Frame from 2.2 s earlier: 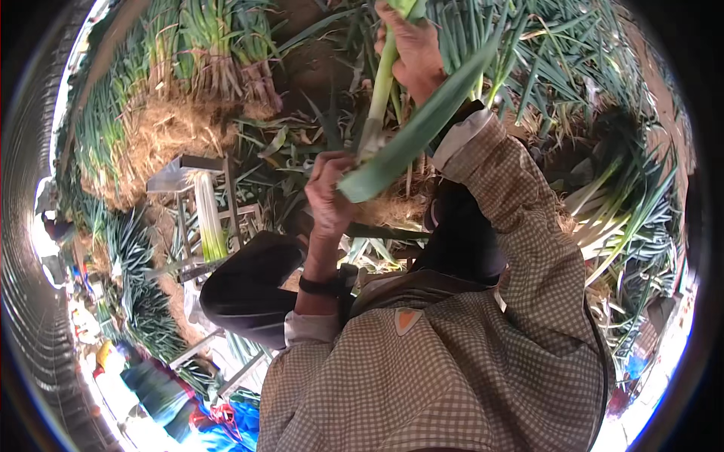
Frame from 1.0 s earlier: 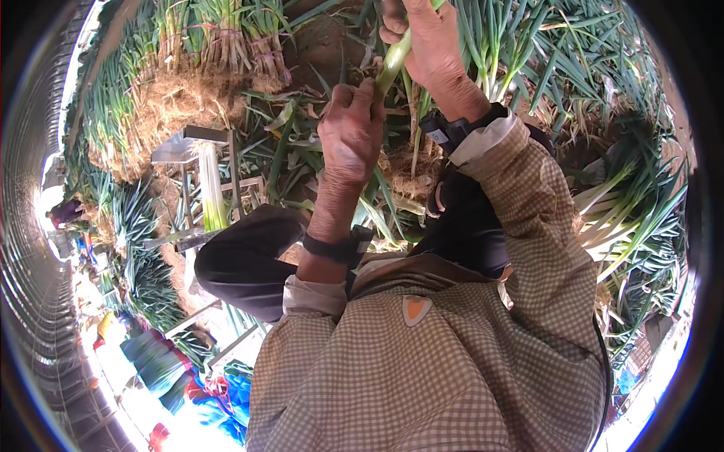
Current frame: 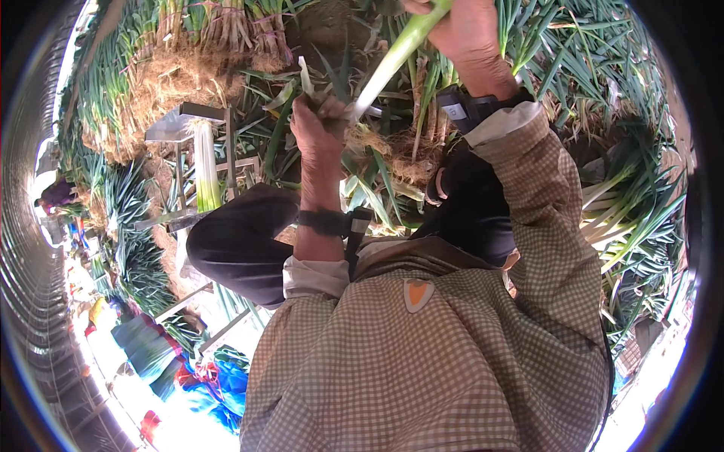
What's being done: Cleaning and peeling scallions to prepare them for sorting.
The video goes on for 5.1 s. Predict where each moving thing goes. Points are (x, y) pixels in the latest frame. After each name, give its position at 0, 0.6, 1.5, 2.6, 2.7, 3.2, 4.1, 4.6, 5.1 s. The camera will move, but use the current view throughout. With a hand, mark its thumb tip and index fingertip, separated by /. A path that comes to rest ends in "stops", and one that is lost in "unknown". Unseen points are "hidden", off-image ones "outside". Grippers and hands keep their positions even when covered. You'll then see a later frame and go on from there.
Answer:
long scallion with white stalk: (413, 36) (468, 32) (395, 67) (473, 18) (465, 18) (421, 61) (450, 25) (452, 16) (455, 73)
left hand: (302, 95)/(312, 96) (298, 195)/(291, 195) (401, 86)/(384, 53) (324, 142)/(311, 130) (331, 128)/(317, 113) (433, 112)/(435, 111) (219, 143)/(238, 147) (263, 117)/(300, 86) (375, 150)/(380, 134)
right hand: outside outside (372, 13)/(351, 22) outside outside outside outside outside (419, 72)/(415, 79)

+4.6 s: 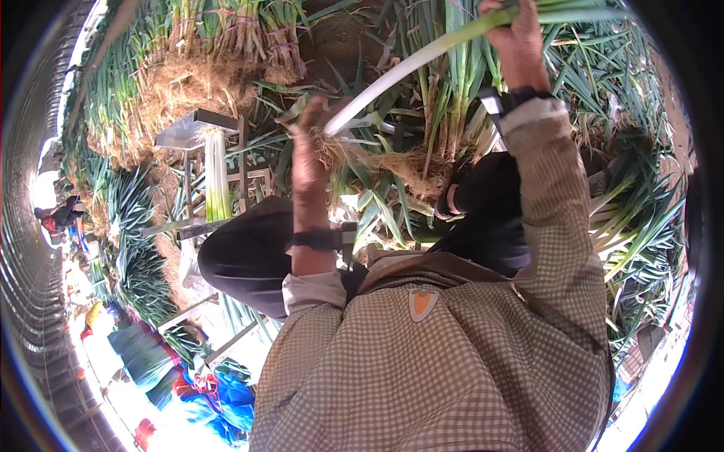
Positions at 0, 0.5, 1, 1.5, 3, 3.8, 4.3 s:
long scallion with white stalk: (464, 34) (464, 89) (424, 78) (454, 38) (296, 92) (189, 235) (211, 221)
left hand: (281, 129)/(317, 99) (390, 164)/(394, 149) (360, 215)/(373, 181) (323, 164)/(306, 130) (219, 135)/(216, 88) (192, 239)/(187, 241) (211, 210)/(210, 206)
right hand: outside (427, 88)/(424, 94) (412, 74)/(410, 82) (421, 42)/(431, 43) (308, 118)/(298, 130) (410, 118)/(409, 113) (471, 126)/(477, 121)

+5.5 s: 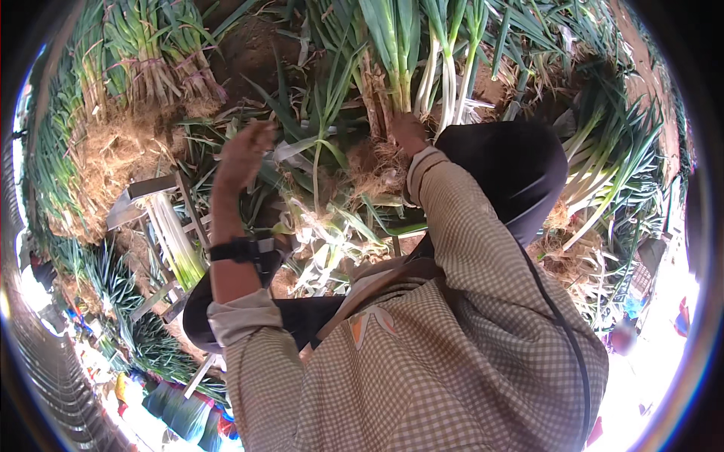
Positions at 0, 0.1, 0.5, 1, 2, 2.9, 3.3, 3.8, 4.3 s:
scallion with long fanned leaves: (402, 85) (402, 85) (312, 123) (347, 126) outside (315, 93) (379, 10) (389, 13) (332, 106)
left hand: (273, 133)/(272, 126) (290, 149)/(288, 142) (312, 121)/(305, 116) (328, 147)/(321, 142) (278, 196)/(276, 201) (367, 136)/(347, 108) (353, 166)/(339, 162) (306, 162)/(278, 145) (381, 151)/(377, 145)
right hand: (394, 123)/(401, 115) (381, 125)/(388, 123) (305, 192)/(314, 194) (310, 115)/(316, 96) outside (325, 35)/(301, 66) outside outside (331, 31)/(288, 37)

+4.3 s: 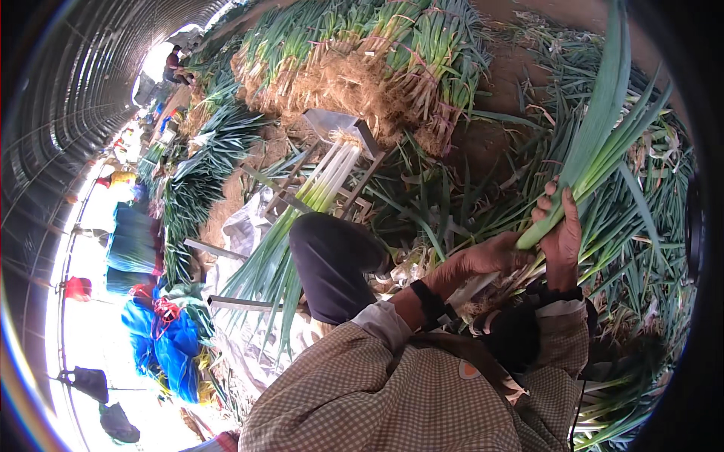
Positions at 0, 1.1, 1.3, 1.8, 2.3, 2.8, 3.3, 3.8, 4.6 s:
scallion with long fanned leaves: (552, 217) (549, 198) (547, 205) (550, 209) (580, 215) (613, 232) (595, 227) (585, 225) (534, 224)
left hand: (536, 261)/(531, 261) (502, 220)/(507, 212) (509, 223)/(515, 210) (506, 219)/(510, 216) (518, 205)/(521, 206) (440, 190)/(439, 188) (394, 211)/(397, 213) (482, 253)/(491, 238) (489, 253)/(484, 255)
right hand: (570, 193)/(553, 176) (567, 184)/(570, 176) (571, 186)/(569, 182) (587, 189)/(580, 172) (627, 198)/(616, 187) (669, 240)/(659, 224) (661, 227)/(644, 210) (660, 212)/(640, 199) (511, 222)/(513, 222)

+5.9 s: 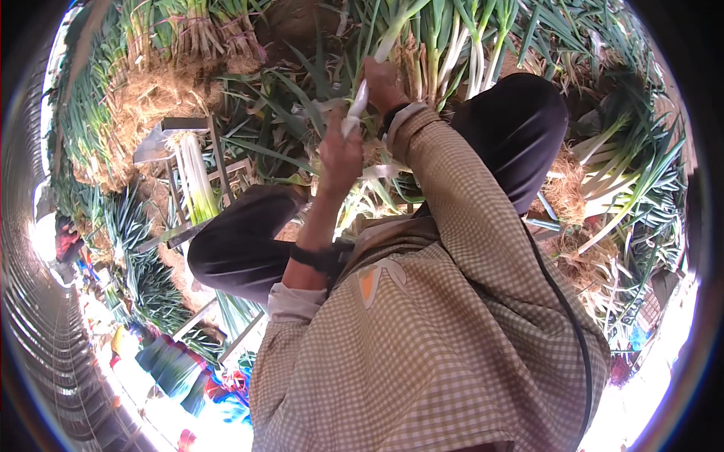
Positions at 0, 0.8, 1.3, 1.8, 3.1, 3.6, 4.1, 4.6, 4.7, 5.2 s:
scallion with long fanned leaves: (385, 47) (389, 24) (550, 127) (612, 208) hidden hidden hidden hidden hidden hidden
thick scallion with dry brown skin: hidden hidden (422, 44) (399, 50) (348, 9) (355, 30) (383, 34) (427, 9) (421, 1) (386, 25)
left hand: (360, 123)/(348, 99) (306, 227)/(291, 191) (346, 113)/(343, 91) (403, 97)/(397, 94) (281, 150)/(289, 137) (351, 111)/(346, 92) (386, 76)/(367, 58) (384, 114)/(372, 101) (346, 133)/(330, 124) (383, 57)/(378, 37)
right hand: (366, 60)/(370, 67) (352, 52)/(359, 50) unknown

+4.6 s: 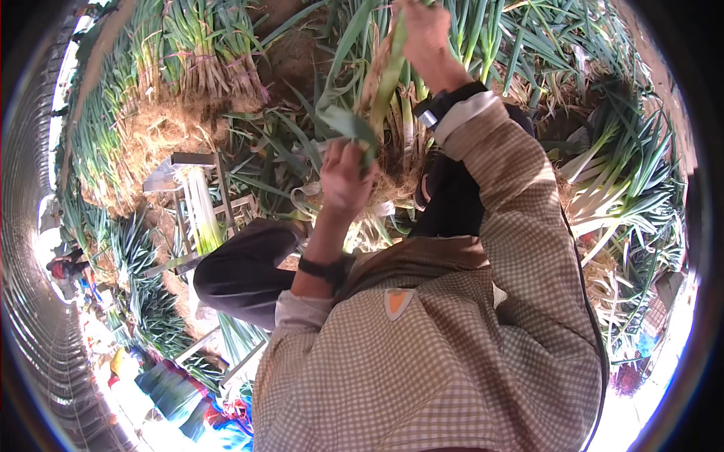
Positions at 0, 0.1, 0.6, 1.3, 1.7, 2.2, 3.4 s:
thick scallion with dry brown skin: (396, 51) (389, 43) (354, 76) (330, 104) (329, 106) (375, 65) (355, 86)
left hand: (362, 157)/(350, 147) (332, 176)/(317, 169) (352, 107)/(348, 87) (340, 116)/(325, 90) (346, 122)/(330, 104) (308, 166)/(308, 156) (374, 127)/(372, 122)
right hand: outside/(386, 5) outside (346, 11)/(321, 17) (313, 68)/(306, 68) (316, 91)/(310, 73) (375, 17)/(375, 10) (335, 28)/(314, 22)

